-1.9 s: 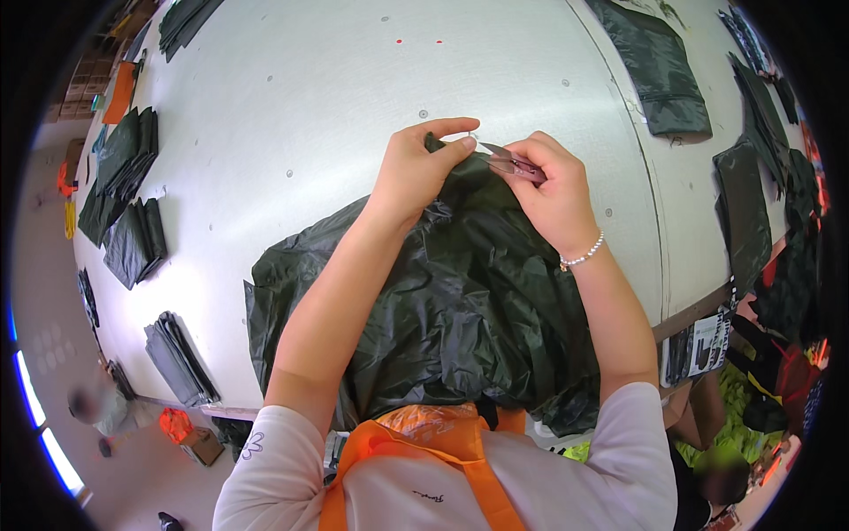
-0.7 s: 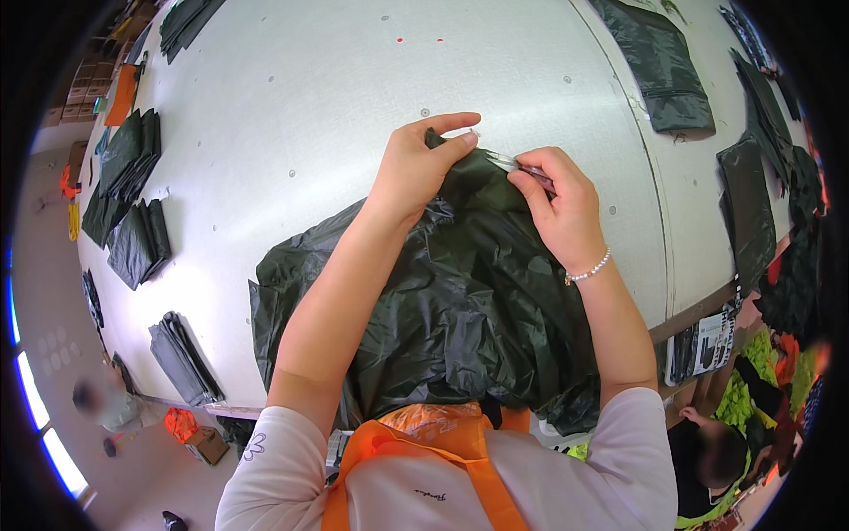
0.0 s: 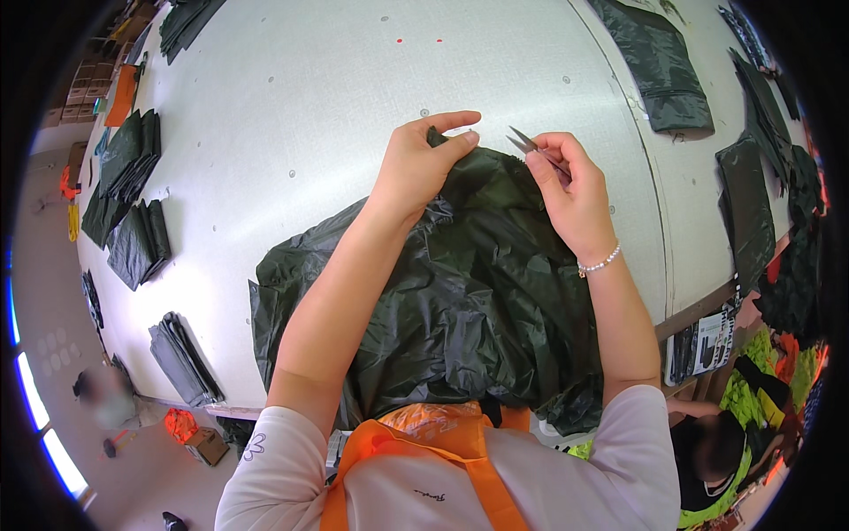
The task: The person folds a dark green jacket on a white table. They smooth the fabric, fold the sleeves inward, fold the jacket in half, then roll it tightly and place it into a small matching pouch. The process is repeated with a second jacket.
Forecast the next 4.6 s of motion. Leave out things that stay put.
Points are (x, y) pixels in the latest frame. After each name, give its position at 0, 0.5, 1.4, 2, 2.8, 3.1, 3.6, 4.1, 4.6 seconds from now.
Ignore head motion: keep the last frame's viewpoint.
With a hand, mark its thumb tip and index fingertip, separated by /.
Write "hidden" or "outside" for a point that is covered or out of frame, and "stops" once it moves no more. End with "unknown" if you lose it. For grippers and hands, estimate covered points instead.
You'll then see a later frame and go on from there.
dark green jacket: (444, 305) (449, 290) (362, 342) (472, 529) outside (317, 391) (362, 289) (342, 281) (351, 255)
pink thread snips: (533, 149) (591, 114) (678, 187) stops
left hand: (472, 138)/(477, 121) (462, 130)/(459, 110) (453, 291)/(456, 281) outside outside unknown
right hand: (517, 163)/(530, 153) (571, 113)/(572, 125) (474, 348)/(469, 323) (495, 419)/(485, 414) unknown

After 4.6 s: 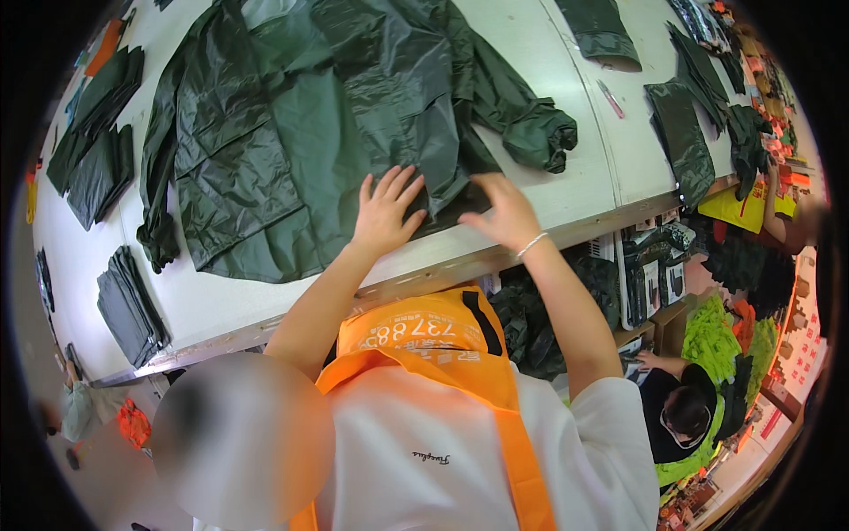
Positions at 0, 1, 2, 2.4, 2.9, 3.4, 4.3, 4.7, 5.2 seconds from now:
dark green jacket: (325, 126) (324, 125) (319, 145) (313, 144) (321, 136) (349, 125) (384, 107) (389, 109) (385, 115)
pink thread snips: (610, 98) (440, 243) (487, 168) (469, 164) (467, 151) (573, 144) (546, 110) (578, 139) (552, 132)
left hand: (421, 214)/(421, 180) (380, 217)/(401, 188) (426, 158)/(424, 164) (436, 154)/(431, 160) (440, 149)/(440, 153) (413, 205)/(415, 163) (518, 143)/(522, 98) (513, 137)/(515, 105) (514, 144)/(523, 138)
right hand: (474, 205)/(479, 189) (457, 221)/(434, 191) (471, 169)/(487, 151) (470, 169)/(474, 153) (469, 158)/(474, 147) (552, 151)/(552, 148) (532, 122)/(522, 116) (554, 136)/(554, 125) (540, 142)/(538, 146)

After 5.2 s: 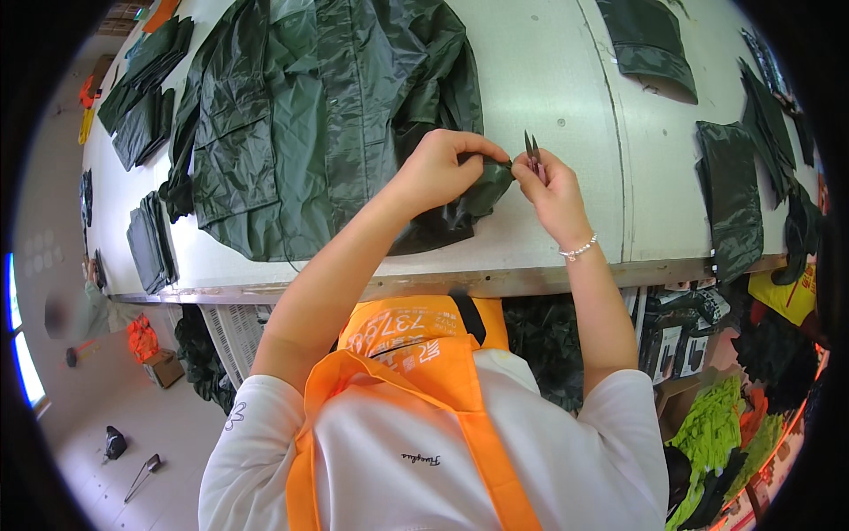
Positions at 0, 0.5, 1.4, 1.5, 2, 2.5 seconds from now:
dark green jacket: (332, 126) (333, 122) (346, 107) (354, 104) (378, 98) (363, 98)
pink thread snips: (535, 157) (540, 142) (560, 184) (553, 184) (608, 222) (544, 182)
left hand: (477, 167)/(495, 160) (508, 162)/(500, 157) (496, 177)/(496, 168) (501, 176)/(501, 169) (485, 147)/(479, 142) (494, 136)/(491, 135)
right hand: (516, 168)/(515, 173) (523, 151)/(521, 154) (533, 193)/(530, 199) (527, 193)/(523, 200) (592, 221)/(583, 227) (538, 183)/(542, 177)

